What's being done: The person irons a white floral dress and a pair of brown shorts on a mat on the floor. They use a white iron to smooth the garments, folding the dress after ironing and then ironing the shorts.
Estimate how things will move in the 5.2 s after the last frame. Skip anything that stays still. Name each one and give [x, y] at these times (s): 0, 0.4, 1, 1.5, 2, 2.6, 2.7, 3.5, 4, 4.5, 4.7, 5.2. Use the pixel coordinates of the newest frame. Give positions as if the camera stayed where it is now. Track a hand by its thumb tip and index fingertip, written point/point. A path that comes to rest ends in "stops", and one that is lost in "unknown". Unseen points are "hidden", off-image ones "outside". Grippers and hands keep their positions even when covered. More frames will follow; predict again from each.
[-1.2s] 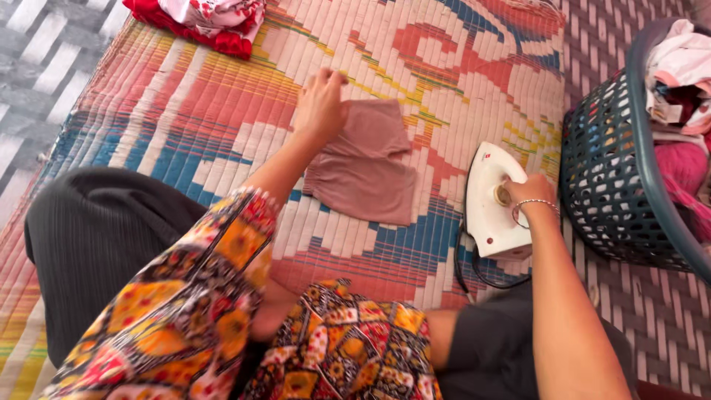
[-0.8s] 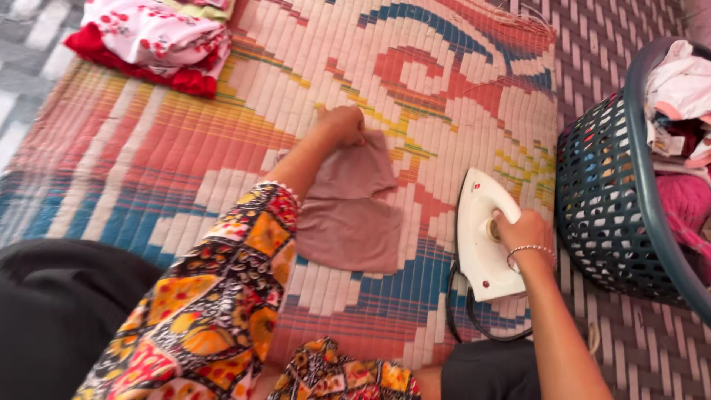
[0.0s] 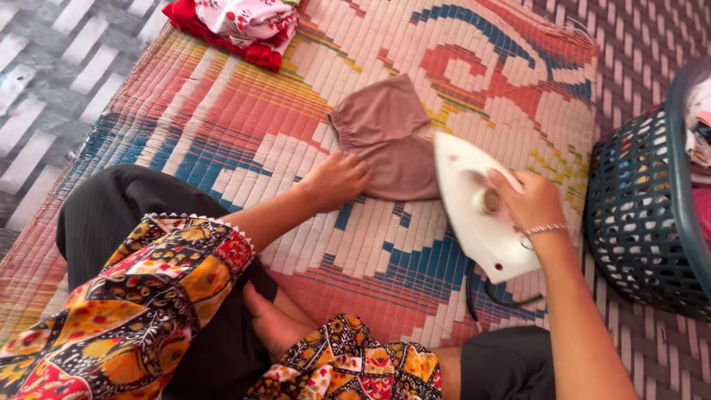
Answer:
white clothes iron: [484, 207] [436, 198] [403, 186] [402, 183] [384, 177] [379, 184] [379, 184] [387, 181] [380, 175] [403, 179] [377, 170] [405, 186]
brown shorts: [388, 139] [360, 151] [363, 144] [365, 146] [364, 143] [372, 140] [372, 141] [365, 141] stops
left hand: [349, 187]/[358, 174] [297, 177]/[301, 162] [312, 137]/[307, 134] [320, 148]/[299, 137] [309, 159]/[302, 144] [315, 156]/[312, 146] [313, 156]/[311, 147] [310, 149]/[305, 143] [314, 145]/[309, 142] [314, 146]/[308, 142] [315, 149]/[307, 144] [310, 150]/[304, 145]
right hand: [489, 175]/[505, 198] [420, 178]/[438, 180] [393, 168]/[409, 181] [390, 163]/[409, 179] [375, 164]/[395, 172] [372, 179]/[396, 176] [372, 183]/[396, 180] [375, 172]/[404, 172] [370, 161]/[399, 174] [385, 163]/[415, 180] [363, 154]/[395, 170] [390, 173]/[416, 183]

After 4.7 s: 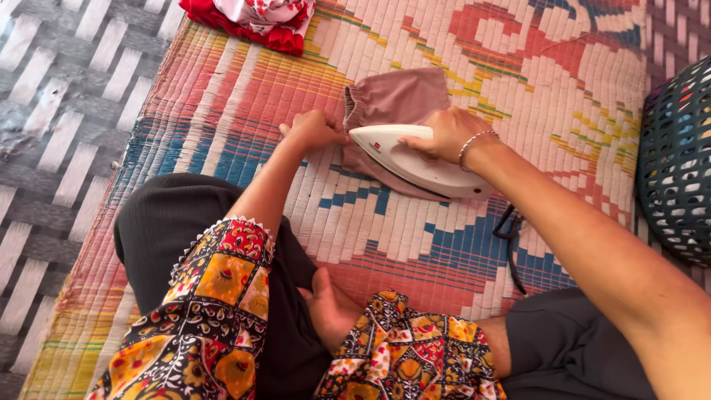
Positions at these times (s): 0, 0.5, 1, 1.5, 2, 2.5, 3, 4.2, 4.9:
white clothes iron: [419, 161] [447, 176] [446, 182] [412, 177] [444, 181] [456, 175] [420, 161] [438, 160] [427, 167]
left hand: [348, 141]/[338, 137] [341, 143]/[335, 137] [337, 144]/[331, 139] [336, 144]/[330, 139] [335, 145]/[329, 141] [346, 137]/[333, 133] [346, 125]/[336, 124] [337, 141]/[332, 137] [334, 137]/[329, 134]
right hand: [404, 146]/[437, 160] [432, 164]/[458, 172] [432, 176]/[457, 174] [399, 171]/[429, 172] [429, 169]/[459, 179] [438, 157]/[462, 172] [409, 146]/[437, 160] [421, 144]/[450, 156] [413, 156]/[440, 163]

